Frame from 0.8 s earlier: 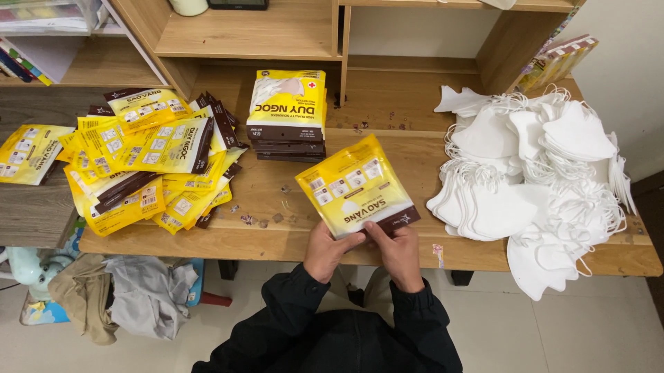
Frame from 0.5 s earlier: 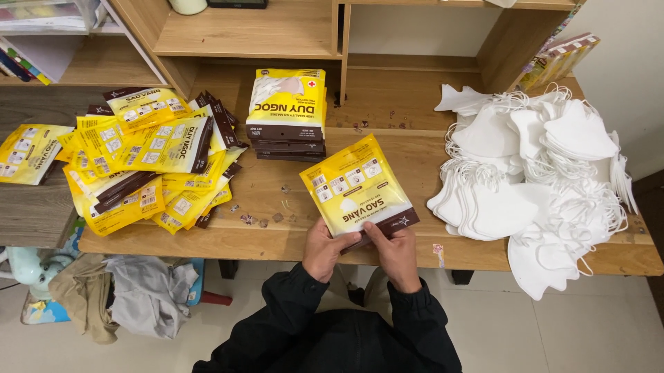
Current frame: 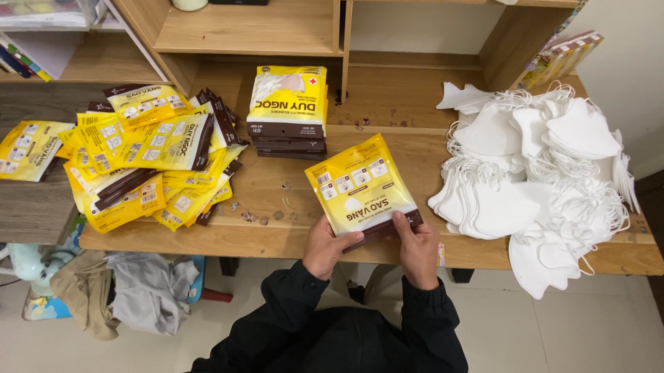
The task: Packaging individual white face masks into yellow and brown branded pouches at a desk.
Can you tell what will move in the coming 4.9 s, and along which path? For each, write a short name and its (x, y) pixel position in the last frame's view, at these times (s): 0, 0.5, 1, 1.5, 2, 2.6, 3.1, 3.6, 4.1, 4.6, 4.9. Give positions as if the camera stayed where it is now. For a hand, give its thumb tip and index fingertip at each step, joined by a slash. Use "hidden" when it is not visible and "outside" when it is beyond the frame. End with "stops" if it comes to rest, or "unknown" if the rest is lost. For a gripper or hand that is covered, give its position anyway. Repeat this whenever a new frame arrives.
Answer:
yellow and brown Sao Vang mask pouch: (363, 191) (364, 189) (352, 212) (340, 195) (292, 99) (290, 100) (285, 100) stops
left hand: (366, 236)/(351, 211) (363, 234)/(348, 211) (328, 216)/(337, 202) (307, 199)/(305, 176) (260, 86)/(242, 53) (269, 82)/(259, 63) (316, 100)/(323, 79) unknown
right hand: (393, 205)/(386, 218) (394, 205)/(386, 215) (312, 265)/(324, 248) (366, 201)/(376, 181) (305, 97)/(320, 85) (304, 88)/(327, 86) (344, 135)/(339, 131) (355, 151)/(351, 151) stops

